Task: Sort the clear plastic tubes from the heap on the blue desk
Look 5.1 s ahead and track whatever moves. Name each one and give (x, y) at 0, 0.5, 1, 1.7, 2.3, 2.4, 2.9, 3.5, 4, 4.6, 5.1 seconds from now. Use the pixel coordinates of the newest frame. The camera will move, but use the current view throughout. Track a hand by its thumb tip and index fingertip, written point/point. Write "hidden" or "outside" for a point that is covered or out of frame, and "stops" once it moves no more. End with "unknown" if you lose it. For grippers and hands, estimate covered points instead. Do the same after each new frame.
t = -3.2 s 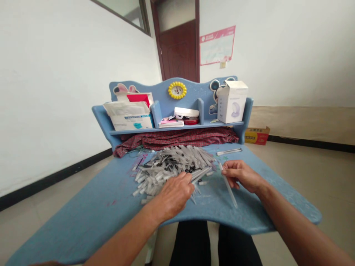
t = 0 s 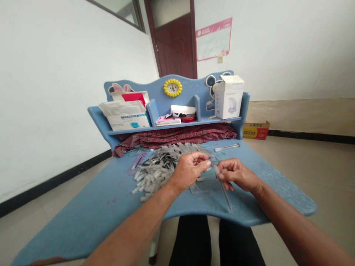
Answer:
clear plastic pen barrel: (224, 190) (225, 189) (224, 188) (223, 192) (224, 194) (224, 194) (223, 195) (226, 185) stops
left hand: (210, 164)/(211, 163) (195, 176)/(199, 180) (204, 168)/(208, 169) (210, 167)/(213, 164) (211, 171)/(216, 171) (211, 171)/(216, 170) (212, 169)/(214, 169) (208, 167)/(208, 168) (208, 165)/(208, 167) (208, 165)/(207, 166) (208, 164)/(206, 169)
right hand: (217, 178)/(220, 179) (218, 176)/(222, 178) (218, 176)/(220, 178) (216, 180)/(218, 181) (215, 182)/(217, 183) (216, 182)/(218, 183) (214, 180)/(216, 182) (212, 173)/(211, 178) stops

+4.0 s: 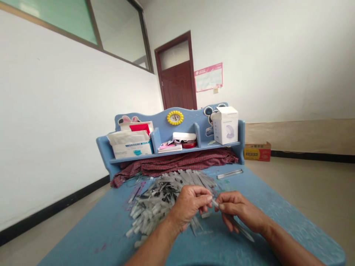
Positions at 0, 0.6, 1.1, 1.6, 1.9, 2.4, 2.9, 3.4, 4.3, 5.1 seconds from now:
clear plastic pen barrel: (235, 223) (234, 220) (234, 221) (235, 223) (234, 225) (231, 227) (220, 218) (212, 210) (214, 207) (214, 212)
small translucent pen end cap: (214, 202) (214, 201) (214, 201) (214, 203) (213, 204) (211, 206) (199, 199) (193, 198) (196, 195) (195, 199)
left hand: (214, 198)/(213, 200) (213, 197)/(213, 198) (213, 197)/(212, 202) (214, 199)/(213, 204) (212, 195)/(209, 207) (210, 199)/(208, 211) (199, 195)/(199, 204) (191, 194)/(192, 200) (191, 189)/(193, 198) (192, 194)/(193, 196)
right hand: (218, 207)/(216, 213) (218, 206)/(215, 211) (218, 207)/(217, 213) (217, 208)/(216, 214) (217, 209)/(217, 216) (214, 211)/(214, 219) (201, 201)/(202, 212) (196, 200)/(196, 204) (202, 198)/(207, 207) (202, 201)/(207, 211)

